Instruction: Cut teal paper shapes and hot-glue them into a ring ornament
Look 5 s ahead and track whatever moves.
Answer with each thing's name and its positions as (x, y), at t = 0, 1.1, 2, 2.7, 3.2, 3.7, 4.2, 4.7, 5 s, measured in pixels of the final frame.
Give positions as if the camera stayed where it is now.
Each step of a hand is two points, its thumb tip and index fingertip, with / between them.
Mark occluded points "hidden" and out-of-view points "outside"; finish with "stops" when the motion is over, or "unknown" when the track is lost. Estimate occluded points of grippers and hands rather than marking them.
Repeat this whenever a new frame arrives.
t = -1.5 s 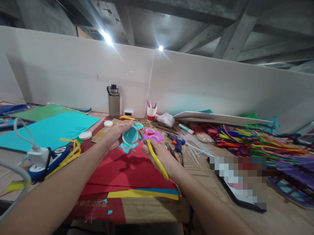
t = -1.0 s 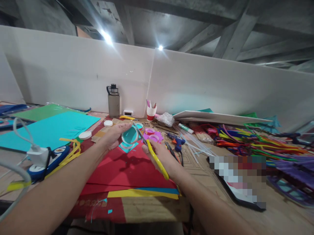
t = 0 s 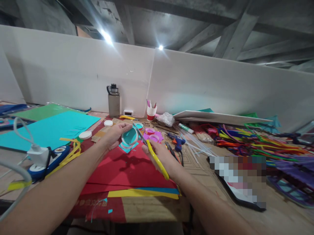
left hand: (133, 126)/(132, 130) (131, 124)/(135, 124) (132, 125)/(136, 125) (132, 124)/(135, 125) (131, 123)/(135, 126) stops

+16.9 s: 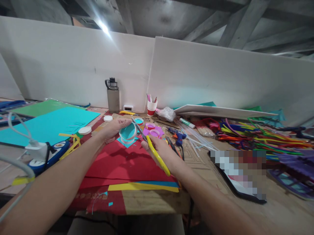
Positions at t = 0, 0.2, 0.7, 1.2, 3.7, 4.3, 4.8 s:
yellow-handled scissors: (152, 147) (152, 147) (151, 147) hidden (149, 158) stops
white ring with teal paper disc: (128, 132) (128, 132) (127, 133) (121, 121) (125, 125) (123, 123) (125, 125)
left hand: (132, 121)/(133, 127) (131, 121)/(134, 127) (132, 122)/(133, 128) (122, 111)/(122, 115) (126, 115)/(127, 117) (122, 113)/(122, 116) (125, 114)/(126, 118)

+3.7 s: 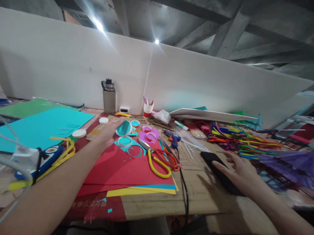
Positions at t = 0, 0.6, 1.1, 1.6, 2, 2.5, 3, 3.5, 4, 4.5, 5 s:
white ring with teal paper disc: (124, 129) (121, 126) (123, 129) (135, 131) (136, 130) (130, 128) (128, 126) (128, 130) (127, 129) (128, 130) (129, 131)
blue hot glue gun: (174, 138) (174, 138) (174, 138) (174, 138) (174, 138) (174, 138) (173, 139) (175, 136) (179, 121) (183, 119) (161, 126)
left hand: (125, 119)/(126, 121) (120, 116)/(120, 120) (124, 118)/(124, 122) (129, 121)/(136, 125) (132, 125)/(139, 125) (124, 122)/(131, 124) (122, 120)/(127, 122) (124, 124)/(130, 125) (123, 124)/(127, 125) (124, 124)/(129, 124) (126, 126)/(131, 126)
right hand: (215, 159)/(220, 153) (133, 155)/(130, 158) (131, 142)/(130, 148) (140, 135)/(138, 132) (139, 135)/(139, 133) (146, 129)/(145, 129) (170, 140)/(175, 143) (173, 138)/(172, 137) (174, 125)/(176, 124) (174, 121)/(178, 118) (156, 134)/(154, 129)

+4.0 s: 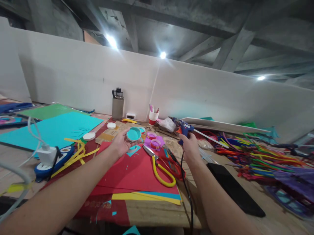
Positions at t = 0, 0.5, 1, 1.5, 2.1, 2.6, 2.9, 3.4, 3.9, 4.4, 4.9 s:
white ring with teal paper disc: (134, 134) (135, 135) (135, 136) (139, 138) (141, 138) (142, 137) (142, 136) (143, 136) (140, 132) (141, 134) (143, 135)
blue hot glue gun: (184, 129) (189, 127) (167, 132) (157, 137) stops
left hand: (131, 129)/(135, 130) (132, 129)/(136, 130) (133, 131)/(138, 131) (136, 132)/(141, 131) (139, 131)/(145, 131) (138, 130)/(145, 131) (136, 131)/(142, 131) (138, 131)/(143, 131) (138, 130)/(141, 127) (140, 131)/(143, 128) (139, 131)/(144, 130)
right hand: (180, 133)/(182, 132) (179, 129)/(184, 126) (161, 140)/(160, 136) (154, 146)/(154, 138) (156, 145)/(155, 138) stops

